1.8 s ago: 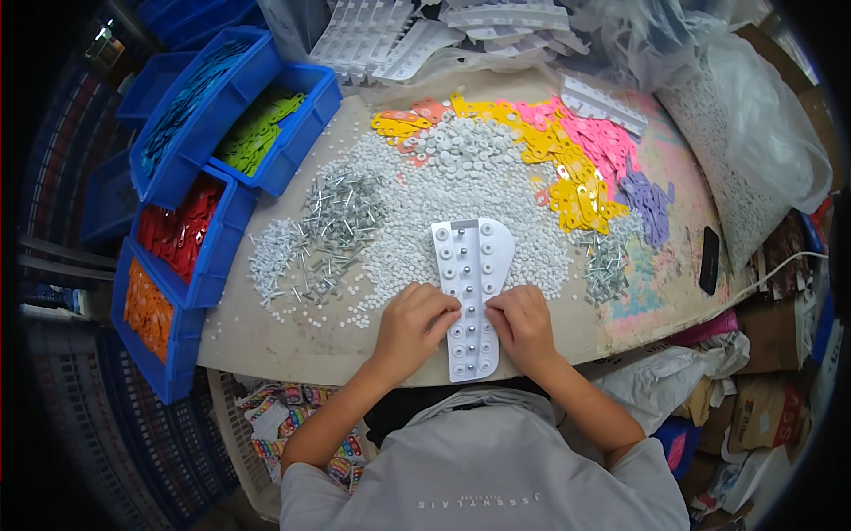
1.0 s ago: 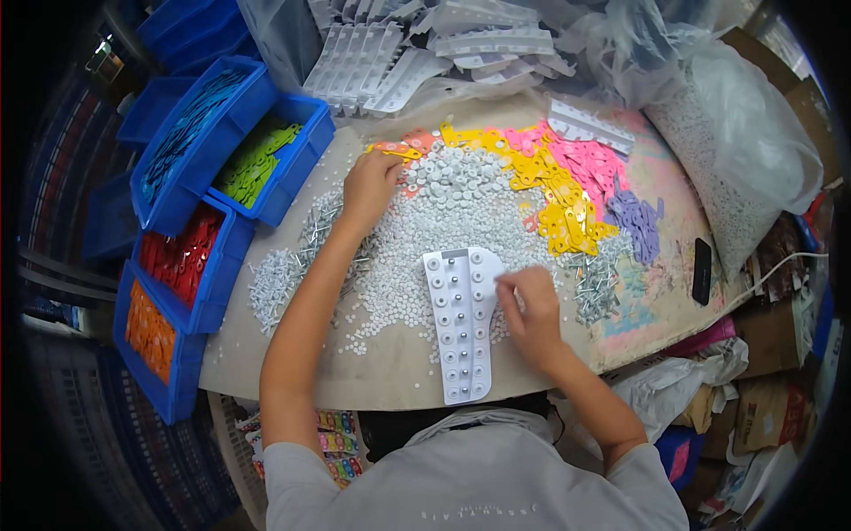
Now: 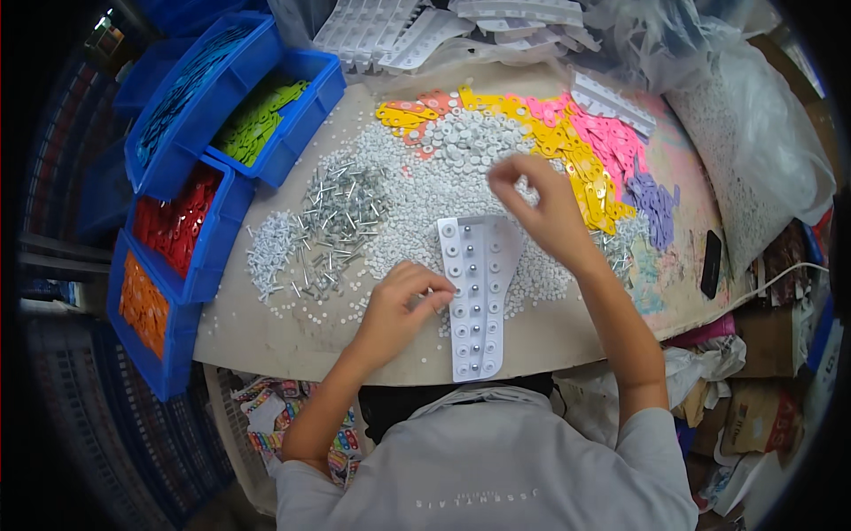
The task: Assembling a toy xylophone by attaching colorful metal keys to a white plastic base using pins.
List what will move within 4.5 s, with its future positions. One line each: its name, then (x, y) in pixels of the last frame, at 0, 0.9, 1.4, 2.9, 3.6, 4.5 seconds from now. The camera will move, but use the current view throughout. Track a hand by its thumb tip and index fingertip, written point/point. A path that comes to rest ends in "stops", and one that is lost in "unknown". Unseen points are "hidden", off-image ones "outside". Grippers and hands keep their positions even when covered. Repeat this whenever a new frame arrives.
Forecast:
left hand: (447, 300)/(446, 292) (464, 335)/(457, 330) (461, 336)/(458, 326) (441, 101)/(442, 100) (462, 189)/(463, 178) (461, 354)/(460, 347)
right hand: (497, 190)/(498, 182) (493, 334)/(496, 326) (498, 157)/(502, 153) (504, 100)/(503, 95) (510, 187)/(510, 180) (492, 349)/(496, 344)

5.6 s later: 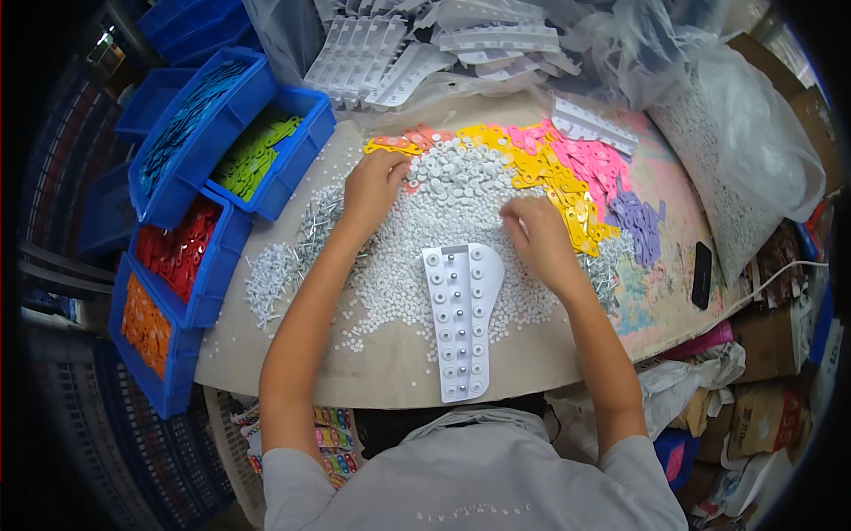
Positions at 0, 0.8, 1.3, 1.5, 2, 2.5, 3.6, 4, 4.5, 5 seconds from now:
left hand: (404, 169)/(403, 162) (408, 174)/(410, 164) (402, 198)/(399, 192) (397, 194)/(393, 188) (442, 380)/(446, 373) (454, 390)/(451, 382) (164, 350)/(149, 344) (190, 351)/(176, 346) (188, 348)/(177, 338) (158, 338)/(154, 334)
right hand: (509, 220)/(509, 218) (509, 225)/(512, 220) (514, 344)/(514, 338) (510, 354)/(511, 348) (487, 385)/(486, 380) (481, 386)/(482, 380) (215, 271)/(213, 262) (221, 252)/(207, 214) (220, 270)/(216, 266) (201, 248)/(204, 240)

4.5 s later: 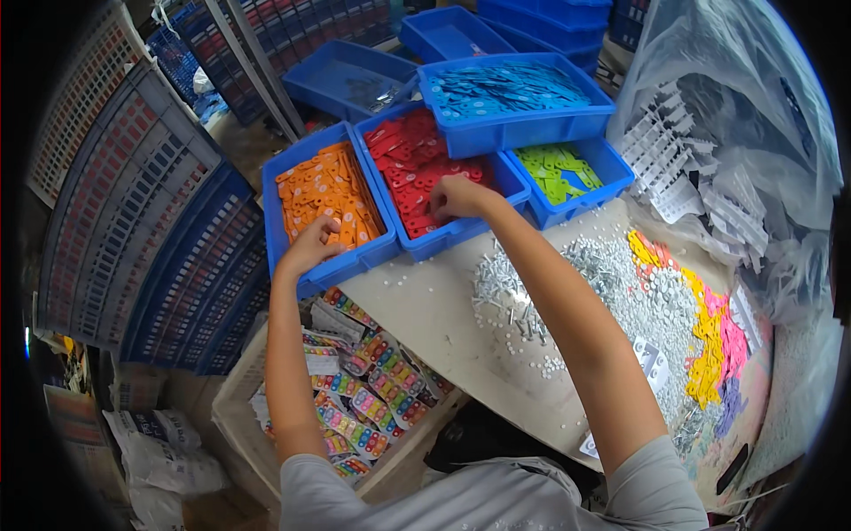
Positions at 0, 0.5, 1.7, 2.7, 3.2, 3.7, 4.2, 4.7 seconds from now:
red xylophone key: hidden hidden hidden (666, 327) (631, 362) stops
orange xylophone key: hidden hidden (285, 220) (288, 211) (612, 335) (629, 345) stops
left hand: (342, 248)/(336, 231) (322, 216)/(318, 209) (272, 203)/(276, 201) (296, 200)/(296, 195) (609, 329)/(604, 327) (631, 341)/(628, 335) (634, 335)/(643, 304) (473, 75)/(457, 72)
right hand: (440, 219)/(436, 212) (447, 190)/(451, 185) (436, 199)/(441, 192) (658, 325)/(654, 313) (630, 364)/(635, 362) (626, 358)/(660, 339) (624, 356)/(661, 338) (649, 325)/(661, 313)

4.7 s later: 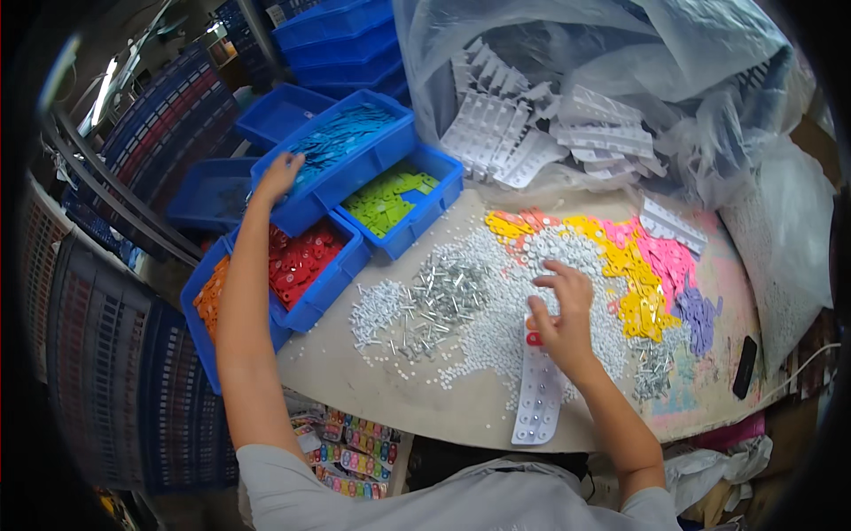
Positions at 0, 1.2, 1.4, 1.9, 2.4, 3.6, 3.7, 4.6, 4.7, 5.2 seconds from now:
green xylophone key: hidden (398, 207) (510, 279) (598, 352) (540, 371) (548, 369) stops
blue xylophone key: hidden hidden (298, 162) (482, 308) (488, 350) (552, 353) stops
salmon xylophone key: hidden hidden hidden hidden hidden hidden hidden hidden (506, 240) (513, 362)
left hand: (306, 150)/(296, 152) (302, 170)/(312, 157) (299, 159)/(305, 149) (463, 307)/(468, 296) (483, 364)/(481, 339) (532, 311)/(529, 302) (514, 267)/(516, 260) (508, 226)/(503, 222) (516, 241)/(513, 238) (511, 366)/(518, 365)
right hand: (534, 301)/(541, 283) (410, 211)/(414, 205) (524, 286)/(523, 278) (606, 358)/(609, 356) (552, 372)/(554, 368) (546, 371)/(577, 340) (546, 371)/(575, 340) (642, 324)/(645, 312) (647, 323)/(651, 315) (656, 317)/(654, 318)

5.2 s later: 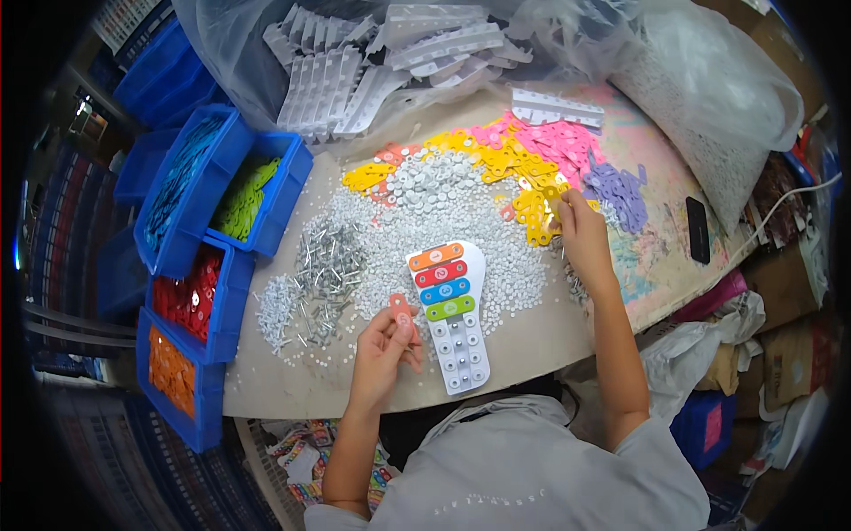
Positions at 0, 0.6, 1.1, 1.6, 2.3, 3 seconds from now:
salmon xylophone key: (403, 317) (455, 327) stops
yellow xylophone key: (555, 195) (512, 308) (461, 345) stops
pink xylophone key: hidden hidden hidden hidden (573, 157) (467, 360)
left hand: (408, 321)/(418, 315) (449, 331)/(440, 329) (442, 330)/(420, 313) (444, 347)/(417, 323) (412, 353)/(408, 346) (433, 360)/(417, 342)
right hand: (559, 206)/(558, 209) (531, 308)/(527, 298) (481, 338)/(481, 333) (476, 335)/(488, 327) (573, 154)/(580, 154) (471, 355)/(473, 347)

